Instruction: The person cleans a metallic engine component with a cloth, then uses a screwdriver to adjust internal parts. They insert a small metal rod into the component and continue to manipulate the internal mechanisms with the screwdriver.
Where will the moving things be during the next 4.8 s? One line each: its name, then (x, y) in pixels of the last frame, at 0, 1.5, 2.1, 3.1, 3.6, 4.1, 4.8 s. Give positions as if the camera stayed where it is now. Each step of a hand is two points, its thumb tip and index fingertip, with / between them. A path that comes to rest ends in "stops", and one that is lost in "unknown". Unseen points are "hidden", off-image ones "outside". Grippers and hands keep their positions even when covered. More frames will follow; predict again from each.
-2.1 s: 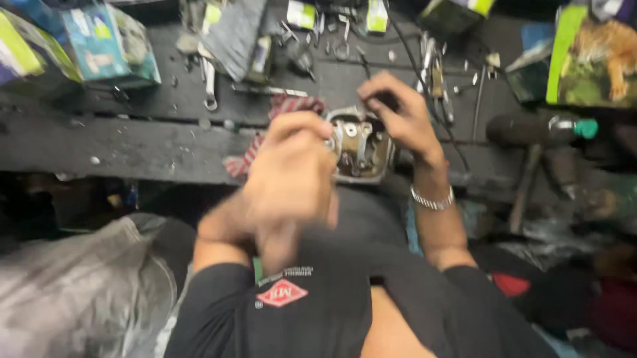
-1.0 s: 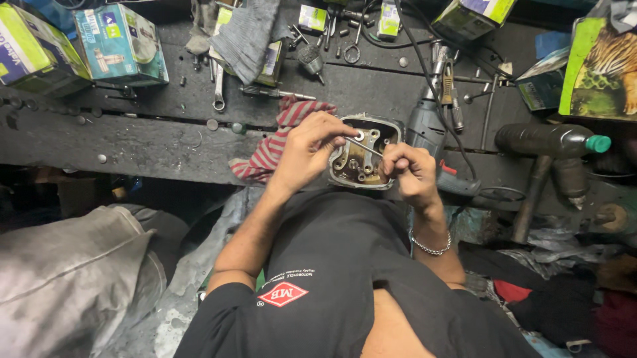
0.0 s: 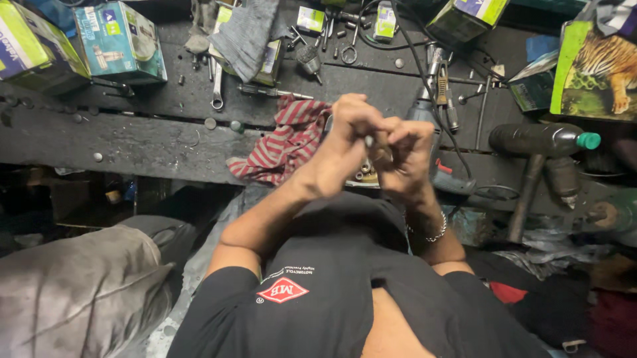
thin metal rod: (370, 142) (324, 86) (309, 96) (374, 130) (365, 130) (347, 118) (355, 123)
grey cloth: (245, 36) (270, 48) (324, 88) (274, 54) (259, 42) stops
left hand: (360, 149)/(374, 121) (252, 79)/(248, 73) (327, 112)/(307, 109) (259, 52)/(255, 29) (262, 85)/(251, 77) (317, 100)/(323, 94) (350, 121)/(365, 113)
right hand: (372, 148)/(398, 136) (330, 123)/(331, 117) (329, 130)/(332, 126) (397, 142)/(399, 148) (399, 146)/(388, 151) (386, 146)/(376, 149) (373, 145)/(367, 153)

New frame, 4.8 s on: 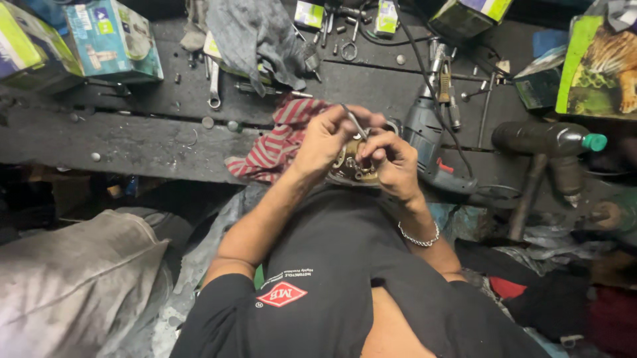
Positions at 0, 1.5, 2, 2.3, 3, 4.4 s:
left hand: (350, 122)/(365, 112) (328, 151)/(323, 134) (350, 135)/(364, 126) (331, 125)/(344, 110) (330, 133)/(333, 119) (358, 150)/(360, 141)
right hand: (373, 146)/(367, 153) (394, 90)/(400, 72) (420, 129)/(417, 124) (403, 137)/(399, 130) (376, 146)/(362, 131) (372, 143)/(372, 136)

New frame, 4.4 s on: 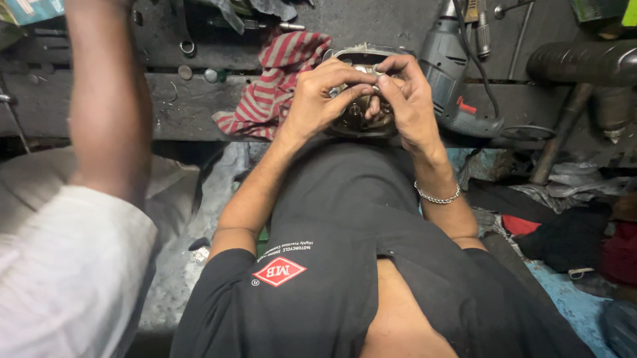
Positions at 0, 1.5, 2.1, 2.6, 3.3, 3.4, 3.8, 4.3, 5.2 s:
left hand: (365, 89)/(368, 77) (337, 56)/(344, 41) (332, 67)/(341, 54) (333, 68)/(344, 59) (360, 73)/(362, 60) stops
right hand: (383, 78)/(382, 68) (383, 74)/(381, 58) (367, 76)/(367, 67) (369, 79)/(366, 68) (402, 67)/(400, 58) (401, 67)/(399, 58) (402, 70)/(399, 61) stops

